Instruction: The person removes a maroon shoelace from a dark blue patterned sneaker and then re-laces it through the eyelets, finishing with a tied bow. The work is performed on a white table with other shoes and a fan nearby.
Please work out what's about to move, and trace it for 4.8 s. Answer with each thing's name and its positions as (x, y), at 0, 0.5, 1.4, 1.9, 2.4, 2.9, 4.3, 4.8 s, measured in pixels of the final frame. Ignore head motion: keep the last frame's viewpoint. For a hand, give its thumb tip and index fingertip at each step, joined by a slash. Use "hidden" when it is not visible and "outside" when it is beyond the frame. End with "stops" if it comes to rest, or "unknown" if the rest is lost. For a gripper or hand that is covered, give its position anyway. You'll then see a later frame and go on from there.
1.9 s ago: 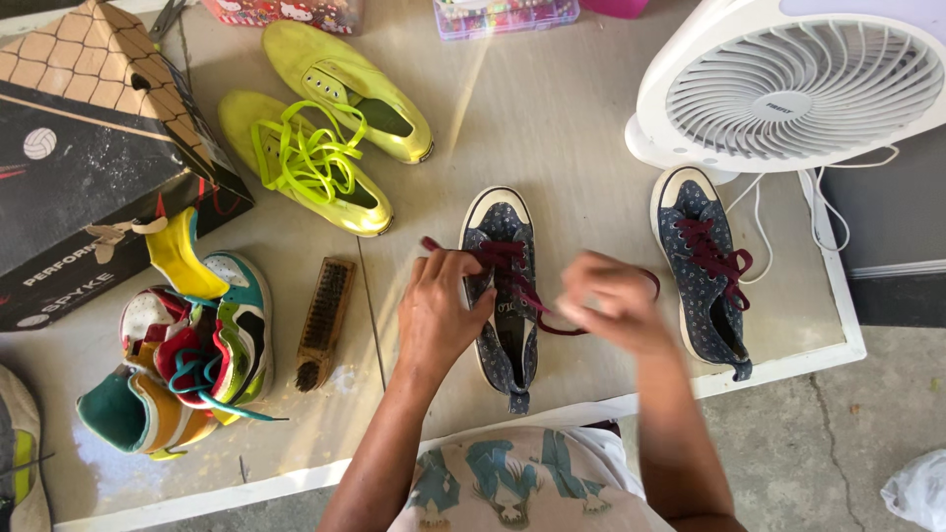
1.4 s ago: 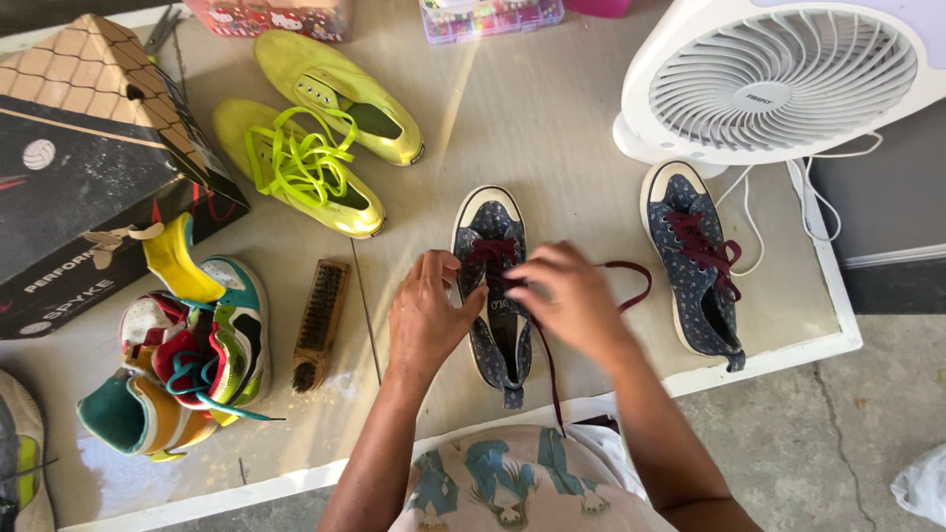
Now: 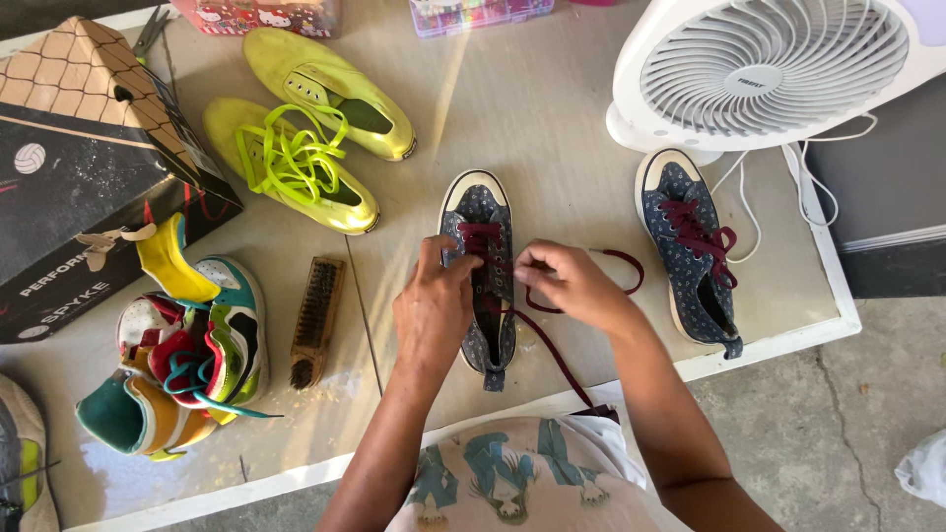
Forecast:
maroon shoelace: (488, 257) (486, 252) (485, 254) (482, 253) (482, 253) (479, 252) (493, 281) (477, 249)
left hand: (462, 281)/(478, 263) (472, 267)/(460, 237) (457, 277)/(460, 255) (456, 277)/(458, 257) (457, 276)/(457, 259) (460, 274)/(461, 248) (475, 259)/(470, 249) (477, 262)/(470, 266)
right hand: (516, 272)/(521, 272) (510, 284)/(517, 278) (511, 277)/(514, 260) (512, 278)/(505, 270) (509, 274)/(512, 269) (494, 283)/(498, 274) (491, 249)/(486, 248) (496, 252)/(500, 251)

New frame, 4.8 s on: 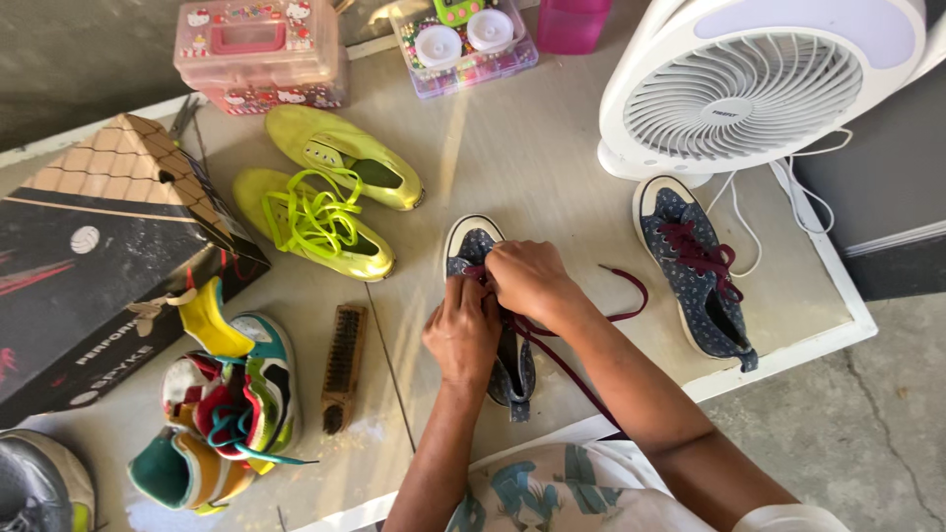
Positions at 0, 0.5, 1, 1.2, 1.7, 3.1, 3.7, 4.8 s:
maroon shoelace: (485, 281) (488, 282) (495, 282) (491, 282) (495, 276) stops
left hand: (486, 292)/(479, 296) (488, 297)/(478, 295) (487, 298)/(483, 291) (486, 299)/(479, 289) (482, 297)/(482, 288) (494, 314)/(495, 287) (494, 303)/(494, 289) (500, 309)/(496, 310)
right hand: (503, 282)/(507, 281) (498, 287)/(506, 284) (498, 280)/(490, 282) (497, 292)/(495, 289) (565, 232)/(564, 229) (521, 272)/(548, 210) (507, 309)/(532, 247) (513, 302)/(531, 281)

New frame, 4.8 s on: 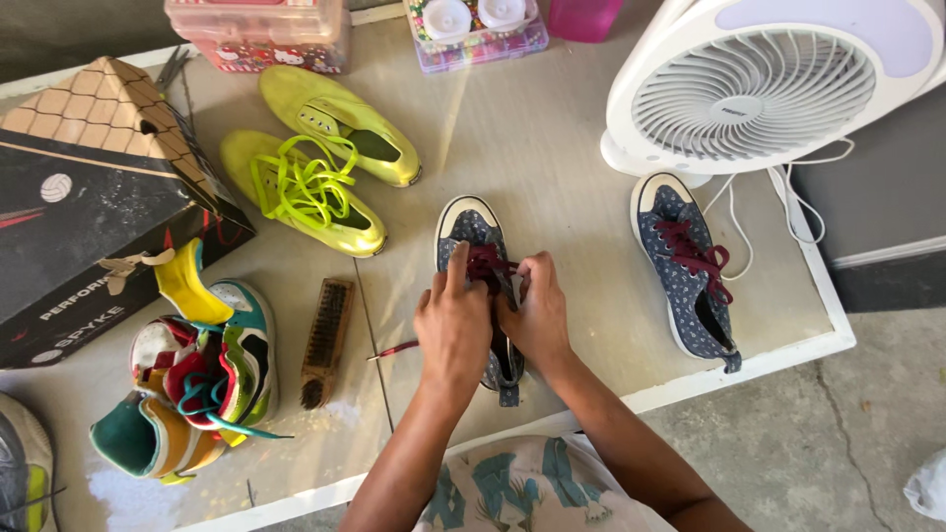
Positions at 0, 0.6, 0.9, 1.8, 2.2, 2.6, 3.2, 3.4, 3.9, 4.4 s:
left hand: (486, 297)/(481, 298) (437, 420)/(436, 408) (479, 299)/(462, 266) (464, 305)/(469, 286) (485, 311)/(477, 306) (463, 278)/(460, 287) (437, 306)/(433, 322) (439, 306)/(435, 323) (399, 313)/(408, 310) (268, 384)/(278, 361)
right hand: (499, 291)/(520, 271) (502, 290)/(511, 269) (499, 279)/(508, 266) (507, 295)/(499, 272) (499, 321)/(515, 291) (504, 291)/(509, 302) (540, 291)/(542, 300) (541, 290)/(543, 299) (587, 259)/(579, 241) (528, 281)/(525, 271)

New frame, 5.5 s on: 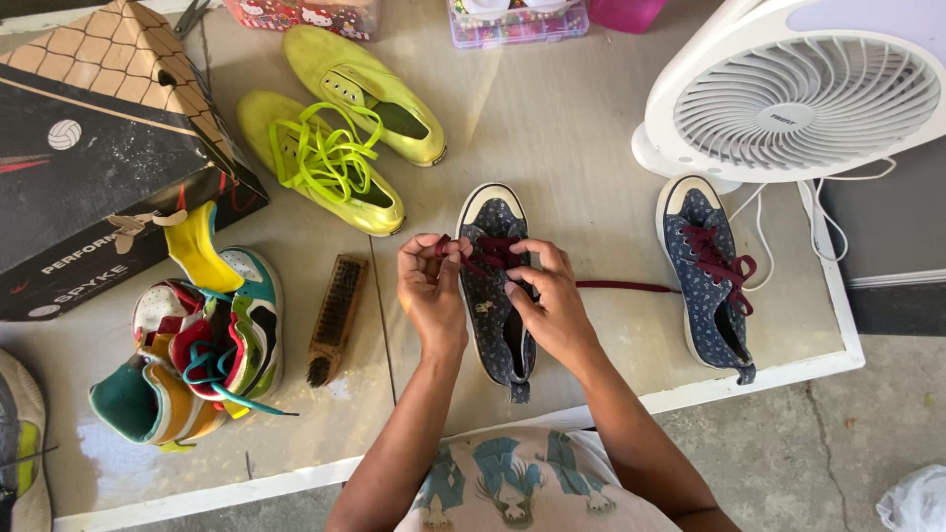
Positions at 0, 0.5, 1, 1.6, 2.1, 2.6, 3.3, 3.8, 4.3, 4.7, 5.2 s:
dark blue patterned sneaker: (497, 290) (496, 291) (501, 292) (527, 305) (518, 296) (508, 289) stops
maroon shoelace: (494, 257) (493, 259) (498, 258) (522, 266) (533, 282) (516, 281) (512, 259) (515, 266) (514, 270) (516, 265) (512, 258)
left hand: (455, 252)/(437, 240) (461, 263)/(450, 252) (472, 273)/(455, 255) (527, 298)/(527, 285) (291, 393)/(301, 375) (494, 282)/(486, 271) (493, 272)/(498, 275) (493, 269)/(496, 269) (491, 293)/(486, 271) (487, 289)/(505, 263) (485, 290)/(504, 262)
right hand: (510, 289)/(509, 281) (513, 279)/(505, 278) (513, 289)/(515, 282) (537, 300)/(545, 291) (507, 315)/(507, 252) (504, 318)/(505, 245) (511, 288)/(517, 281) (510, 312)/(518, 307) (528, 321)/(536, 276) (526, 318)/(533, 273) (518, 283)/(518, 273)

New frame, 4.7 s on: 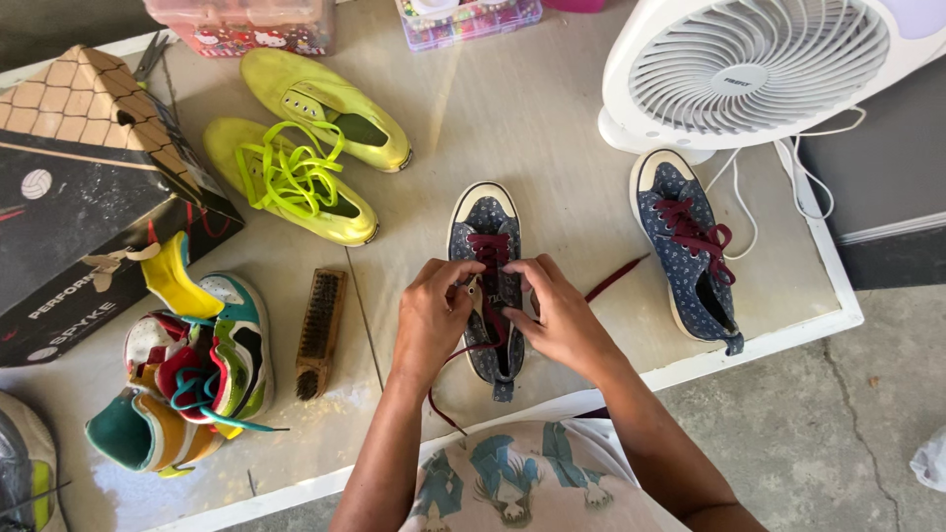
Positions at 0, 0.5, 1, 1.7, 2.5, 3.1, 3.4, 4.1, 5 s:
left hand: (464, 290)/(478, 263) (461, 291)/(477, 262) (460, 292)/(471, 262) (459, 292)/(473, 264) (459, 291)/(457, 265) (460, 292)/(463, 264) (463, 294)/(480, 261) (467, 298)/(480, 272) (491, 298)/(487, 288)
right hand: (507, 315)/(510, 269) (496, 281)/(495, 271) (491, 271)/(497, 270) (520, 291)/(519, 266) (510, 290)/(501, 269) (499, 287)/(497, 270) (496, 262)/(496, 263) (508, 259)/(511, 272) (552, 263)/(551, 259)

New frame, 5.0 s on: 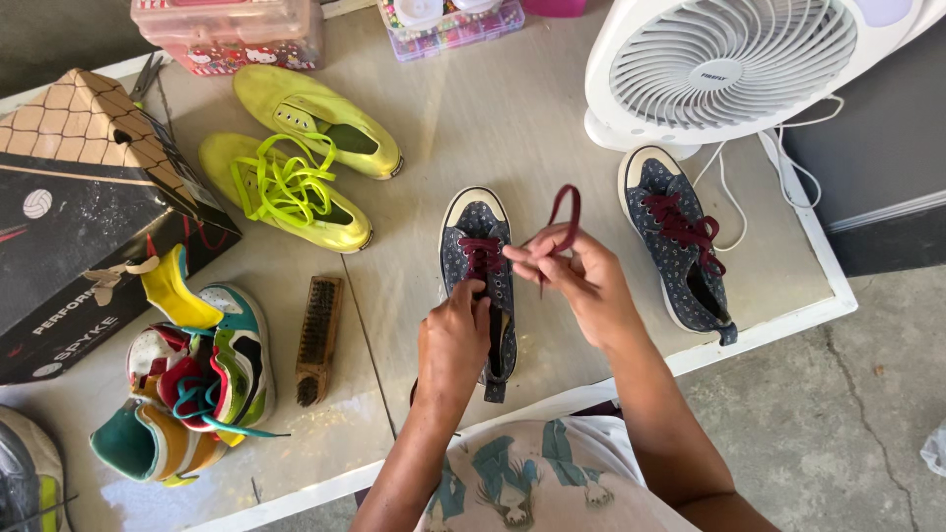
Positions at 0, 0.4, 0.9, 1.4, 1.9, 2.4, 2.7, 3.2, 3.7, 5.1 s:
maroon shoelace: (495, 256) (498, 256) (496, 257) (493, 261) (493, 276) (481, 257) (479, 259) (487, 275) (488, 264) (485, 262)
left hand: (485, 298)/(480, 289) (483, 296)/(484, 283) (487, 298)/(487, 281) (486, 298)/(485, 289) (359, 377)/(351, 344) (491, 320)/(490, 313) (487, 312)/(484, 311) (499, 321)/(475, 317) (514, 333)/(503, 329) (332, 313)/(328, 307)
right hand: (543, 261)/(541, 257) (513, 273)/(530, 268) (505, 281)/(518, 275) (500, 317)/(506, 270) (522, 280)/(536, 255) (507, 289)/(510, 267) (505, 303)/(494, 293) (539, 327)/(524, 322) (494, 296)/(481, 274) (578, 295)/(573, 291)

